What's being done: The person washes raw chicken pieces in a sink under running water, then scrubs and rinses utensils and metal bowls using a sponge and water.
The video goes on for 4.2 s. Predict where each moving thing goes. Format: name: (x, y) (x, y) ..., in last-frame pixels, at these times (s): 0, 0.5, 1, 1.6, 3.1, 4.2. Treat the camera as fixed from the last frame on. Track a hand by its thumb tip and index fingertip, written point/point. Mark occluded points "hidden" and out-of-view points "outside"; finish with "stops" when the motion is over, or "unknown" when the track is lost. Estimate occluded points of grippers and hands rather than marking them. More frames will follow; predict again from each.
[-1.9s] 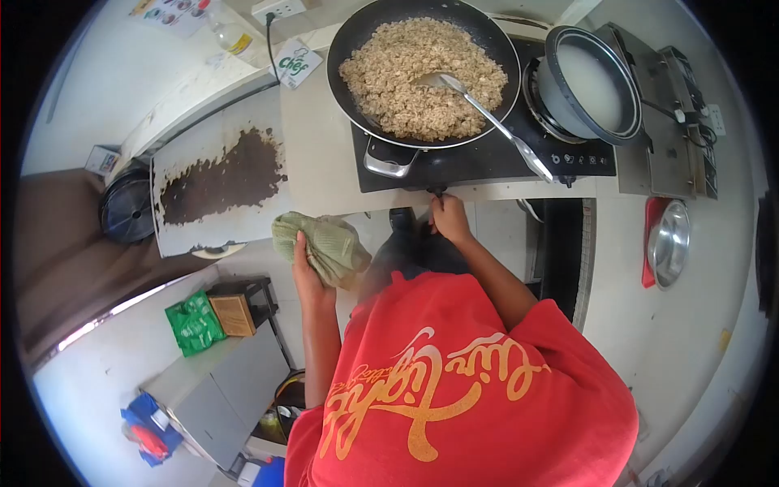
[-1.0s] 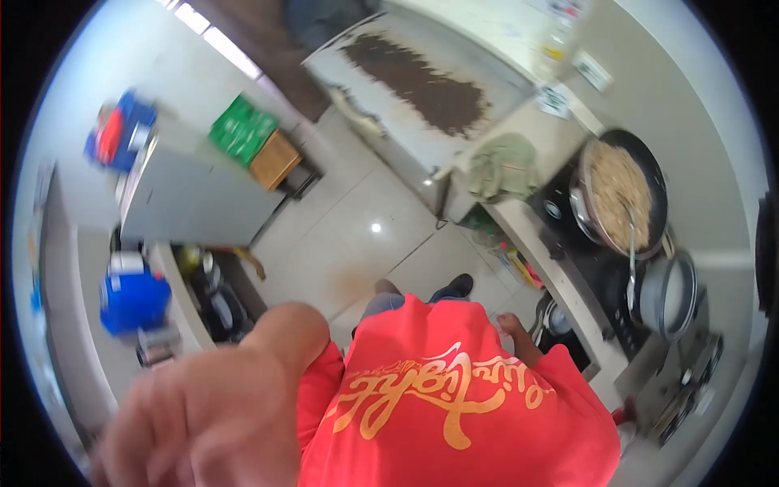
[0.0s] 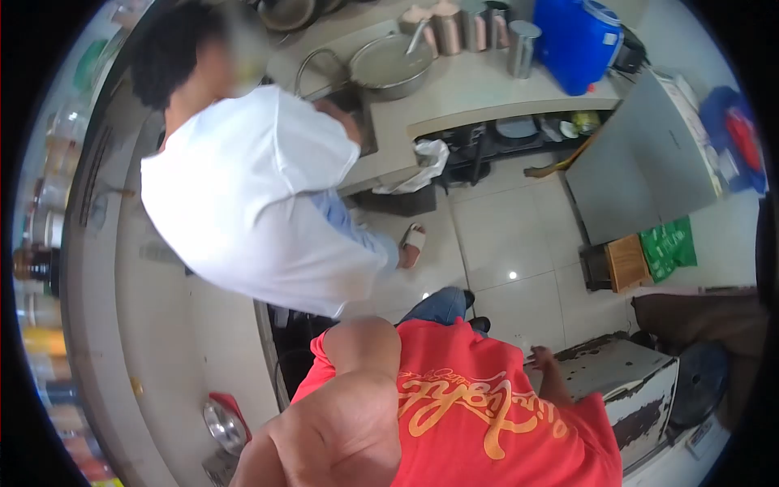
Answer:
left hand: outside (306, 285)/(245, 265) (465, 125)/(471, 120) (539, 144)/(537, 149) (387, 99)/(386, 117) (401, 87)/(395, 92)
right hand: (530, 345)/(532, 347) (514, 257)/(514, 260) (528, 192)/(529, 198) (541, 188)/(544, 187) (541, 140)/(542, 145) (524, 143)/(526, 148)

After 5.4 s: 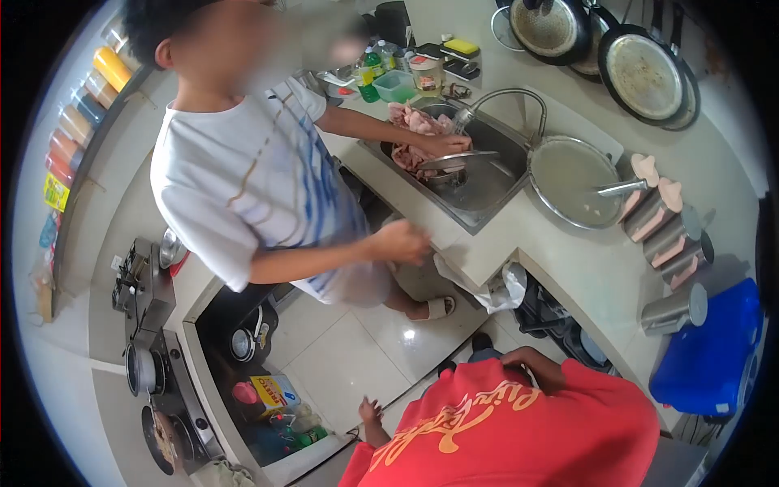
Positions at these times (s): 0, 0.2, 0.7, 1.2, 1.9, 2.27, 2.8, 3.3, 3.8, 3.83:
left hand: (363, 395)/(366, 398) (400, 368)/(399, 369) (374, 390)/(378, 395) (346, 347)/(351, 354) (337, 199)/(339, 197) (391, 117)/(390, 106) (422, 125)/(425, 112) stops
right hand: (493, 369)/(494, 378) (474, 360)/(466, 358) (460, 246)/(449, 247) (460, 112)/(481, 116) (434, 132)/(448, 122) (411, 124)/(421, 112) (416, 127)/(422, 117) (525, 151)/(532, 155) (481, 110)/(484, 109) (476, 106)/(480, 105)

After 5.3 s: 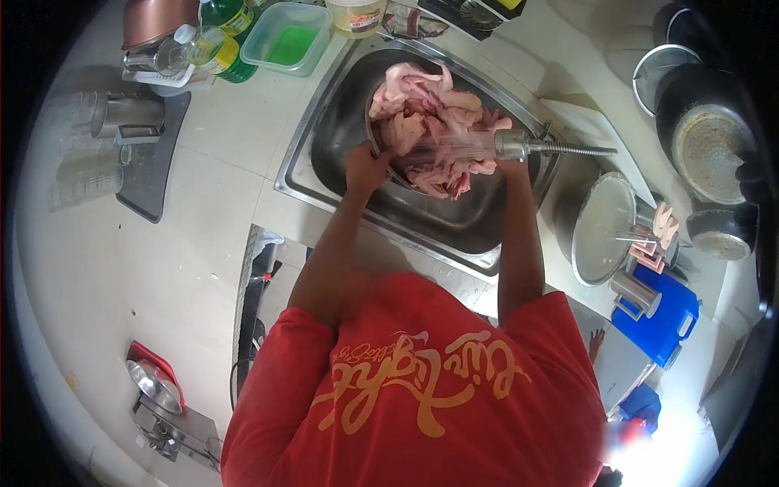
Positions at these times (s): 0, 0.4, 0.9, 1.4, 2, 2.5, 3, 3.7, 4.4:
clump of raw chicken pieces: (436, 128) (434, 128) (446, 127) (451, 123) (410, 139) (381, 140) (388, 141) (395, 159) (395, 157)
round metal bowl: (433, 134) (431, 134) (445, 132) (448, 129) (412, 147) (390, 141) (388, 139) (392, 155) (392, 155)
left hand: (391, 152)/(382, 160) (383, 157)/(380, 159) (408, 155)/(400, 162) (413, 153)/(405, 161) (373, 163)/(358, 174) (345, 167)/(343, 167) (346, 168)/(345, 160) (418, 188)/(428, 149) (419, 183)/(421, 159)
right hand: (476, 138)/(481, 119) (477, 138)/(482, 117) (494, 133)/(501, 115) (500, 111)/(511, 99) (455, 145)/(473, 132) (425, 155)/(428, 143) (524, 134)/(525, 127) (528, 132)/(524, 138) (522, 161)/(512, 157)

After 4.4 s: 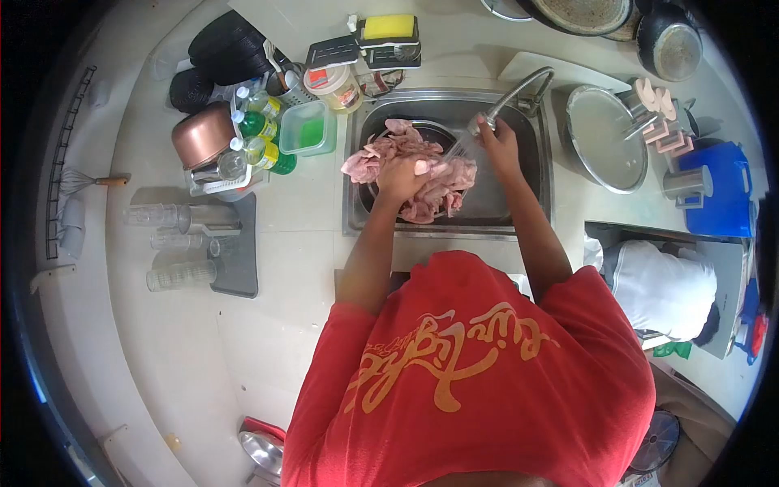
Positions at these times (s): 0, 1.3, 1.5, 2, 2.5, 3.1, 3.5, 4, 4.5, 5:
flexible faucet with spray head: (483, 124) (468, 106) (463, 100) (459, 91) (460, 88) (464, 95) stops
right hand: (480, 118)/(478, 122) (448, 132)/(479, 110) (445, 135)/(476, 104) (458, 128)/(471, 99) (468, 121)/(478, 95) (461, 128)/(478, 102) (434, 173)/(437, 156) (436, 174)/(438, 158) (434, 178)/(437, 159) (452, 154)/(444, 152)

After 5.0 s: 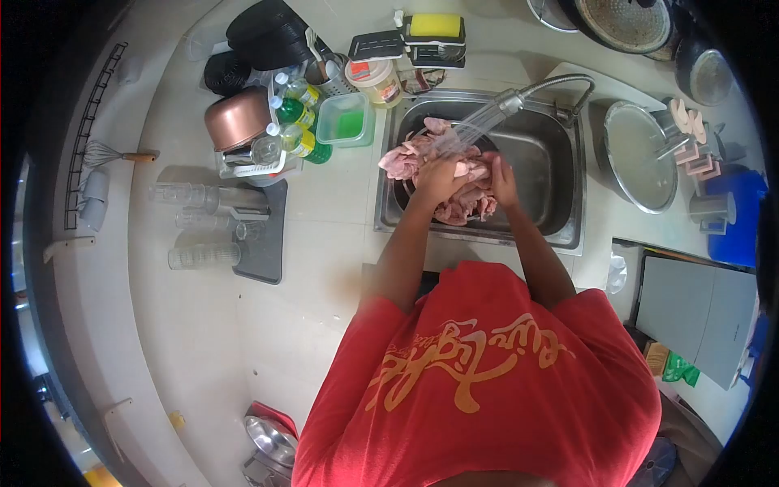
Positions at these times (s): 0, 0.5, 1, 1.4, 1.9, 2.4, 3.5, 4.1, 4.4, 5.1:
clump of raw chicken pieces: (443, 170) (446, 169) (448, 170) (448, 171) (448, 171) (446, 172) (464, 161) stops
flexible faucet with spray head: (509, 102) (512, 114) (520, 130) (523, 136) (530, 141) (527, 139) (527, 139) (528, 133) (523, 135) (520, 134)
left hand: (473, 176)/(462, 156) (468, 178)/(459, 158) (470, 176)/(462, 155) (471, 176)/(463, 156) (471, 176)/(462, 157) (471, 176)/(460, 157) (482, 170)/(465, 146) (485, 166)/(466, 142) (484, 164)/(467, 140) (485, 164)/(468, 134)
right hand: (491, 158)/(483, 156) (509, 114)/(507, 111) (517, 132)/(515, 129) (522, 140)/(522, 132) (529, 144)/(527, 140) (500, 176)/(497, 163) (483, 187)/(499, 165) (541, 116)/(537, 114) (530, 128)/(525, 126) (501, 170)/(507, 153)

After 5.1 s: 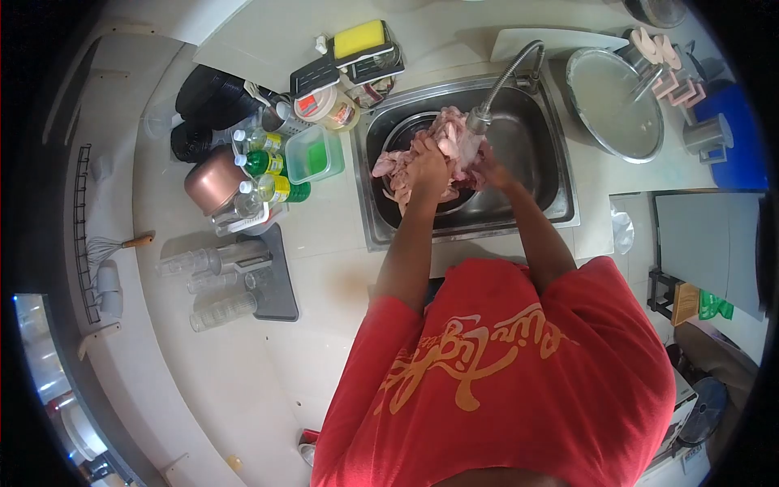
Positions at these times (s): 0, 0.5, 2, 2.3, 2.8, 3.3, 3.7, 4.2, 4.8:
right hand: (474, 160)/(477, 139) (471, 170)/(484, 137) (482, 173)/(475, 169) (479, 175)/(472, 168) (478, 178)/(468, 169) (480, 180)/(475, 172) (476, 173)/(485, 144) (478, 179)/(480, 179) (474, 174)/(473, 177)

